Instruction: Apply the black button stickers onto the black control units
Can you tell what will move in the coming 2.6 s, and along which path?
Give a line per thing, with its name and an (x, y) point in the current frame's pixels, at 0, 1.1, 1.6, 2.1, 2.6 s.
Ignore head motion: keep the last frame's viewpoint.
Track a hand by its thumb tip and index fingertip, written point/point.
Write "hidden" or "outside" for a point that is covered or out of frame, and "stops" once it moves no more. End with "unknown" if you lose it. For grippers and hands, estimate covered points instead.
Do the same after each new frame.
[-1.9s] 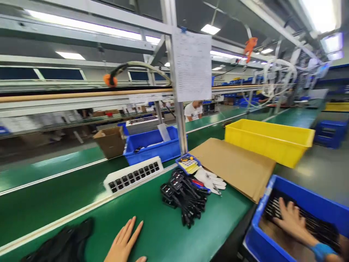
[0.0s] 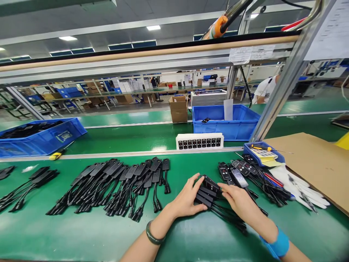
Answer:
black control unit with cable: (239, 178) (239, 178) (238, 175) (211, 182) hidden
left hand: (208, 211)/(205, 179) (209, 219)/(210, 184) (209, 220)/(209, 183) (209, 220)/(206, 180) (207, 219)/(203, 177)
right hand: (223, 193)/(215, 185) (225, 185)/(215, 181) (241, 183)/(238, 173) (219, 190)/(208, 181) (205, 219)/(208, 182)

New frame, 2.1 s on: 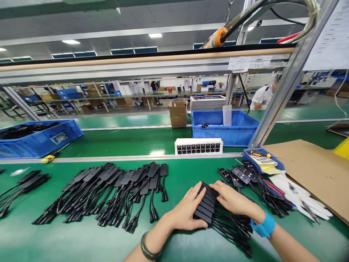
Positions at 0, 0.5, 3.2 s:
left hand: (209, 231)/(206, 188) (206, 231)/(203, 184) (229, 188)/(229, 176)
right hand: (219, 199)/(207, 189) (204, 230)/(207, 189) unknown

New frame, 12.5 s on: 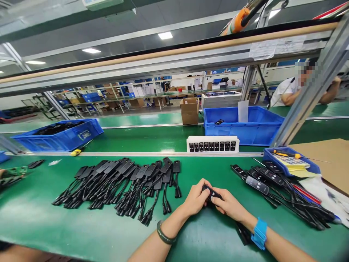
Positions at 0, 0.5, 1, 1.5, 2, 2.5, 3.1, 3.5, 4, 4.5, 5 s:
black control unit with cable: hidden hidden hidden hidden hidden (225, 178) (216, 188) hidden hidden hidden hidden
black control unit with cable: (239, 172) (239, 172) (239, 172) (235, 167) (232, 167) (229, 166) (221, 173) (220, 185) hidden hidden hidden
black control unit with cable: hidden hidden hidden hidden hidden hidden hidden hidden hidden (244, 174) (237, 172)
left hand: (207, 190)/(210, 191) (208, 189)/(210, 191) (211, 201)/(216, 193) (211, 201)/(217, 193) (214, 202)/(216, 181) (215, 205)/(216, 189) (218, 213)/(216, 191) (217, 212)/(215, 176) (221, 216)/(217, 179) stops
right hand: (208, 199)/(209, 202) (209, 199)/(205, 199) (258, 185)/(251, 180) (233, 176)/(228, 174) (242, 181)/(231, 171) (236, 185)/(225, 174) (235, 181)/(224, 175) (232, 191)/(220, 189) (252, 178)/(243, 167) (229, 188)/(213, 173) (239, 175)/(236, 171)

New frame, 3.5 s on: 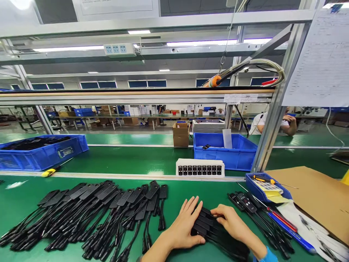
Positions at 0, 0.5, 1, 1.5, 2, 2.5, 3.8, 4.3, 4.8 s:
black control unit with cable: hidden hidden (231, 200) (225, 198) (206, 207) hidden hidden hidden hidden
left hand: (205, 248)/(203, 203) (208, 252)/(205, 206) (207, 254)/(203, 203) (207, 252)/(203, 205) (205, 259)/(197, 199) outside/(196, 200) outside/(195, 199) stops
right hand: (220, 220)/(208, 218) (239, 205)/(231, 193) (217, 217)/(201, 199) (227, 202)/(224, 197) (211, 216)/(203, 201) (208, 228)/(202, 203) (207, 237)/(197, 205) (203, 231)/(197, 204) (206, 226)/(198, 204)

